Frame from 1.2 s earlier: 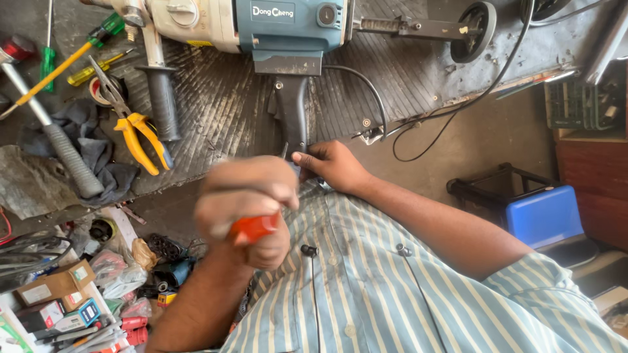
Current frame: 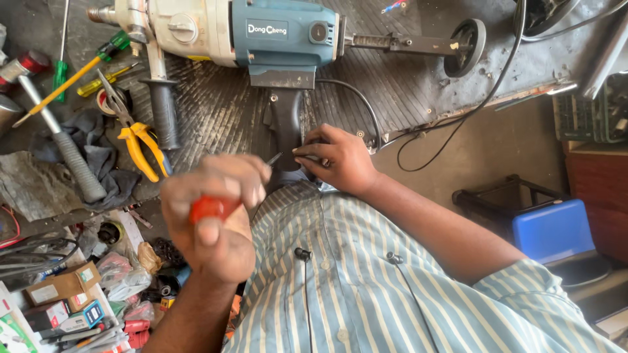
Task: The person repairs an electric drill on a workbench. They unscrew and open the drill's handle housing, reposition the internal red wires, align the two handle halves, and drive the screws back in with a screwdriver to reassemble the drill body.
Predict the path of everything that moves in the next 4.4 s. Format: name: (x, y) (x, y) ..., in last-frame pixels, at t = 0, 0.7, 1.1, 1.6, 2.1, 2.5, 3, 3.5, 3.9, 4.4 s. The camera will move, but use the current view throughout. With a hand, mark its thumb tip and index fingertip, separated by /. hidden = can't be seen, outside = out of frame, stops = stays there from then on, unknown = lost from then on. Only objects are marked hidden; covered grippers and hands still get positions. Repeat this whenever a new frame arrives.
red-handled screwdriver: (218, 204) (241, 255) (241, 256) (268, 237) (269, 245) (269, 250) (260, 248) (252, 245) (245, 242) (235, 251)
left hand: (208, 235)/(228, 200) (232, 275)/(258, 245) (228, 278)/(253, 240) (250, 221)/(285, 219) (308, 231)/(317, 239) (271, 280)/(264, 268) (258, 294)/(253, 281) (237, 236)/(264, 253) (248, 263)/(280, 239) (244, 276)/(283, 267)
right hand: (300, 162)/(298, 153) (298, 163)/(302, 156) (297, 162)/(304, 156) (297, 163)/(304, 157) (309, 213)/(302, 191) (264, 211)/(297, 196) (269, 187)/(283, 173) (257, 186)/(267, 171) (266, 191)/(284, 172) (255, 208)/(272, 188)

